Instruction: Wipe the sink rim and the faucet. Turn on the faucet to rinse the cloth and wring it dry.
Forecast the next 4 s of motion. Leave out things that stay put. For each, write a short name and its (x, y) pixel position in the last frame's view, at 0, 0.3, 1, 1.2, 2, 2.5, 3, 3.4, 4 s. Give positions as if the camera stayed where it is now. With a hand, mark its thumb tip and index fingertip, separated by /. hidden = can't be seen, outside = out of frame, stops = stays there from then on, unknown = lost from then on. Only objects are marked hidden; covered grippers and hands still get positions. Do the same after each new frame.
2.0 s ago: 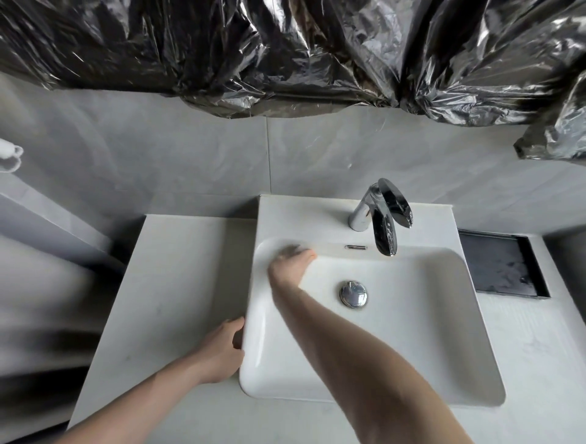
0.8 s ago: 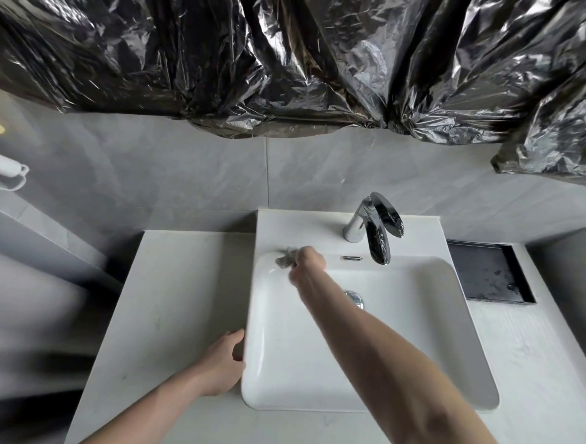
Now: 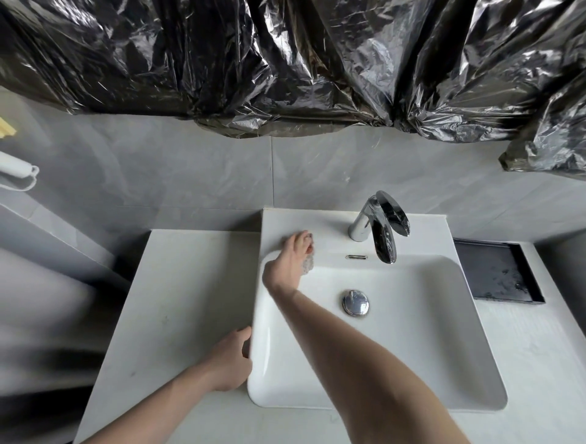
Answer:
gray cleaning cloth: (307, 258) (257, 271) (301, 394) (369, 402) (452, 350) (458, 340) (468, 317) (424, 312) (390, 307)
left hand: (245, 359)/(261, 342) (245, 358)/(266, 333) (248, 361)/(249, 328) (246, 367)/(248, 333) (405, 278)/(395, 251) (402, 232)/(406, 234) (397, 217)/(401, 219) (421, 302)/(420, 299) (370, 264)/(366, 276)
right hand: (275, 266)/(292, 241) (265, 288)/(257, 266) (316, 398)/(301, 403) (385, 408)/(372, 414) (458, 351)/(456, 332) (462, 313)/(449, 306) (458, 285)/(446, 273) (431, 278)/(424, 268) (405, 289)/(407, 293)

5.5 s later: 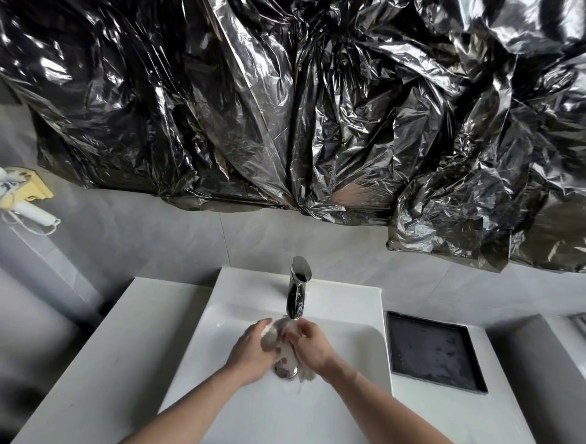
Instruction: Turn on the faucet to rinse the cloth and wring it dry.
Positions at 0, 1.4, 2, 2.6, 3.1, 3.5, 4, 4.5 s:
gray cleaning cloth: (286, 346) (295, 335) (292, 338) (293, 340) (291, 337) (289, 342) (294, 329) (289, 335)
left hand: (279, 349)/(274, 327) (292, 320)/(297, 334) (281, 348)/(293, 329) (290, 319)/(281, 344) (283, 345)/(292, 336) (283, 319)/(284, 339) (289, 329)/(292, 326) (284, 313)/(290, 328)
right hand: (291, 335)/(282, 338) (296, 366)/(293, 336) (296, 350)/(292, 351) (288, 366)/(282, 350) (292, 350)/(303, 355) (289, 363)/(294, 337) (290, 339)/(285, 342) (283, 348)/(283, 341)

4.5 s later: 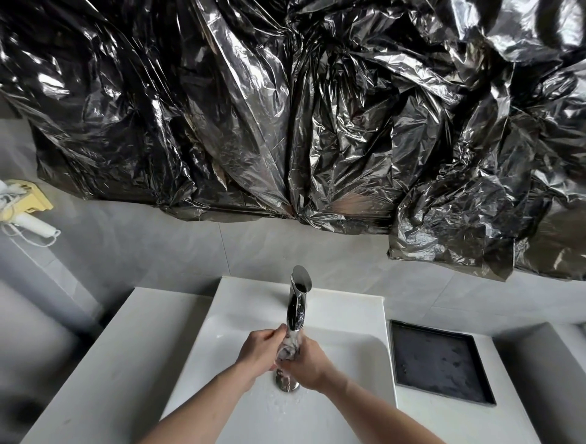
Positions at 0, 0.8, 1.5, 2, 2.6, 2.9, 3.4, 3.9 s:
gray cleaning cloth: (289, 347) (300, 343) (295, 340) (294, 348) (306, 372) (336, 372) (299, 359) (299, 368)
left hand: (285, 324)/(290, 340) (294, 338)/(292, 349) (280, 313)/(304, 278) (280, 315)/(306, 278) (276, 346)/(312, 308) (289, 407)/(335, 363) (283, 354)/(288, 353) (287, 380)/(290, 369)
right hand: (283, 361)/(284, 353) (289, 363)/(289, 346) (285, 347)/(281, 348) (288, 359)/(284, 360) (304, 393)/(303, 382) (316, 410)/(324, 393) (305, 371)/(305, 378) (312, 383)/(318, 384)

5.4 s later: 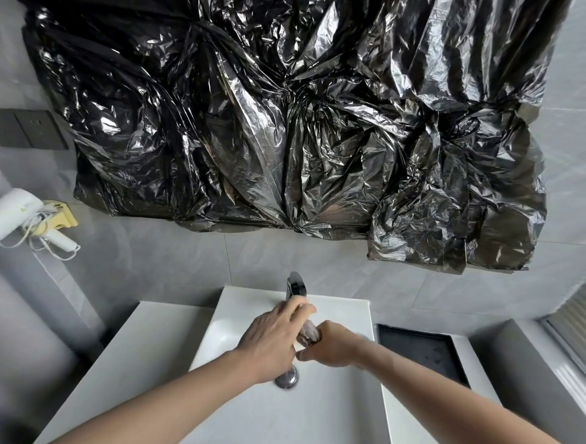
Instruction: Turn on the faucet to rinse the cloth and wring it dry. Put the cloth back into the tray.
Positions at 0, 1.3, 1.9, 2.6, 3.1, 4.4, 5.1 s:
gray cleaning cloth: (308, 334) (302, 356) (303, 372) (305, 402) outside outside outside
left hand: (287, 343)/(312, 315) (300, 389)/(299, 375) (295, 375)/(300, 375) (266, 404)/(249, 413) outside outside outside
right hand: (299, 356)/(314, 352) (310, 359)/(307, 358) (306, 392)/(319, 376) (332, 388)/(334, 424) outside outside outside

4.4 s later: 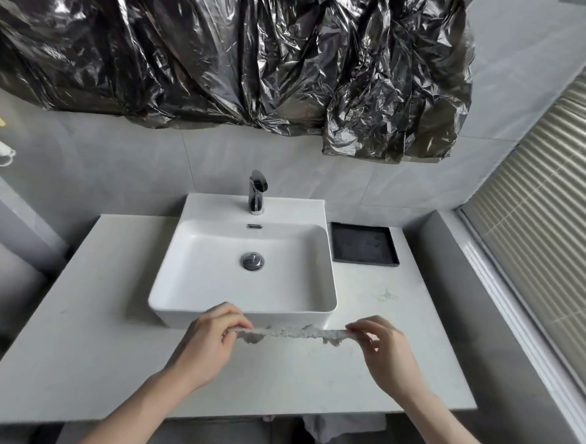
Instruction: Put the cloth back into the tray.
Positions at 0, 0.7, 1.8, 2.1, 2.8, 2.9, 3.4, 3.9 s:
gray cleaning cloth: (293, 335) (322, 375) (291, 367) (283, 366) (322, 342) (333, 332) (371, 264) (369, 247)
left hand: (230, 332)/(250, 332) (273, 372)/(280, 369) (273, 382)/(279, 374) (260, 384)/(266, 373) (295, 346)/(297, 328) (315, 326)/(310, 301) (367, 253)/(356, 253) (359, 237)/(358, 234)
right hand: (355, 334)/(346, 330) (369, 378)/(364, 379) (312, 355)/(316, 355) (298, 363)/(295, 351) (326, 338)/(327, 335) (339, 320)/(339, 318) (381, 258)/(376, 255) (379, 242)/(378, 238)

